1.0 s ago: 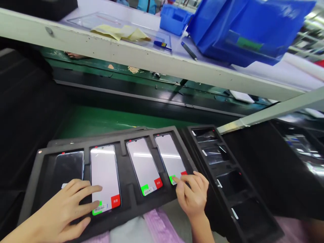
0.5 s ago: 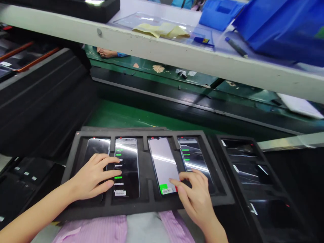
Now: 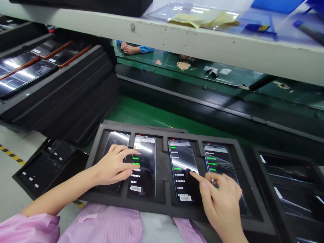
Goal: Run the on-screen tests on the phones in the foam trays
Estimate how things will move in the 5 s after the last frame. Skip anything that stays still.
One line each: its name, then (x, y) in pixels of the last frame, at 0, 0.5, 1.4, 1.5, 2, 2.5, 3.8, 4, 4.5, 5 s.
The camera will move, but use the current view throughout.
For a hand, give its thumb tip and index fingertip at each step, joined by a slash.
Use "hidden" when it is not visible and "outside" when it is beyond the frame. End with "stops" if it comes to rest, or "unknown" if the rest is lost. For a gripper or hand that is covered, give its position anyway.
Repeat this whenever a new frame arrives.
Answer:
left hand: (131, 168)/(138, 169) (133, 179)/(136, 179) (129, 175)/(137, 174) (129, 175)/(138, 174) (128, 172)/(139, 171) (129, 172)/(140, 170) (128, 170)/(139, 168) (129, 170)/(140, 168) (126, 169)/(139, 167) (125, 167)/(140, 166)
right hand: (202, 184)/(191, 174) (207, 195)/(192, 187) (232, 198)/(210, 184) (245, 197)/(222, 188) (257, 198)/(230, 186) (255, 199)/(230, 186) (250, 196)/(229, 204) (255, 209)/(229, 209) (260, 207)/(233, 210) (262, 203)/(231, 196)

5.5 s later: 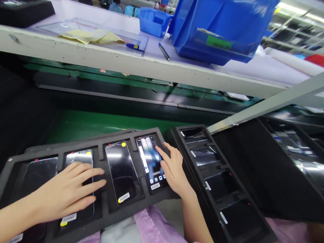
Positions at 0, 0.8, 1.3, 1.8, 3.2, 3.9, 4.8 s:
left hand: (92, 192)/(104, 184) (150, 192)/(152, 178) (151, 193)/(153, 177) (149, 195)/(151, 180) (151, 189)/(152, 175) (149, 198)/(152, 181) (114, 178)/(119, 167)
right hand: (161, 161)/(155, 149) (174, 169)/(162, 165) (176, 170)/(165, 168) (176, 171)/(167, 174) (169, 171)/(159, 173) (177, 172)/(168, 176) (171, 169)/(160, 167)

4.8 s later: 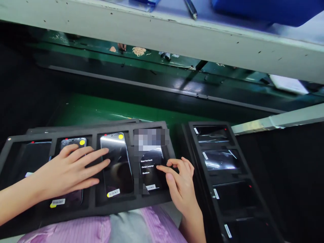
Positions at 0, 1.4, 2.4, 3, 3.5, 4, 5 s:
left hand: (97, 176)/(107, 162) (75, 157)/(85, 148) (73, 156)/(82, 150) (63, 152)/(74, 143) unknown
right hand: (170, 173)/(158, 168) (155, 156)/(150, 145) (164, 166)/(157, 160) (160, 163)/(153, 158) (157, 158)/(149, 153) (156, 159)/(149, 154) (120, 179)/(113, 170)

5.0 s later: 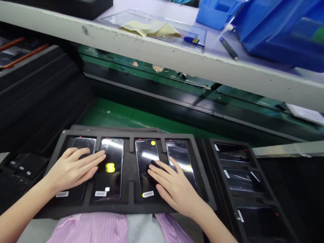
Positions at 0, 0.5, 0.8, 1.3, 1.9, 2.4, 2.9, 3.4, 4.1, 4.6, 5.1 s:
left hand: (93, 163)/(105, 158) (82, 169)/(92, 165) (93, 181)/(101, 173) (94, 166)/(100, 165) (105, 156)/(110, 152) (78, 180)/(91, 173) (89, 190)/(98, 182) (85, 188)/(97, 177) (86, 201)/(95, 193) (85, 198)/(95, 189) (86, 198)/(96, 187)
right hand: (160, 182)/(151, 173) (154, 182)/(148, 170) (155, 182)/(149, 174) (155, 175)/(151, 171) (199, 175)/(185, 174) (163, 196)/(153, 177) (156, 190)/(145, 177) (194, 190)/(182, 182) (200, 201)/(184, 192) (161, 223)/(149, 194) (157, 198)/(147, 190)

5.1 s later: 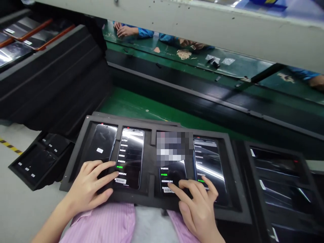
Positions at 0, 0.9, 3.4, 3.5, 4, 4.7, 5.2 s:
black foam tray with four dark phones: (150, 163) (150, 163) (192, 217) outside hidden hidden hidden
right hand: (184, 198)/(169, 186) (239, 209)/(217, 195) outside outside outside outside (190, 160)/(209, 156)

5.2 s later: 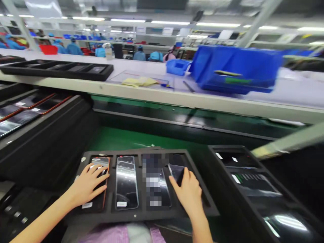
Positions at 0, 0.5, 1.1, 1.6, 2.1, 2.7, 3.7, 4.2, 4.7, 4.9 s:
black foam tray with four phones, one orange-edged: (141, 186) (141, 186) (141, 186) (141, 186) (141, 186) (141, 186) (143, 187) (148, 183) (154, 178) (154, 178)
left hand: (104, 184)/(110, 175) (108, 177)/(106, 178) (113, 174)/(119, 172) (114, 176)/(136, 172) (112, 181)/(134, 169) (115, 170)/(122, 170) (72, 174)/(80, 173) unknown
right hand: (173, 176)/(185, 169) (169, 170)/(183, 165) (159, 171)/(171, 163) (148, 174)/(160, 165) (154, 179)/(167, 165) (164, 190)/(160, 186) unknown

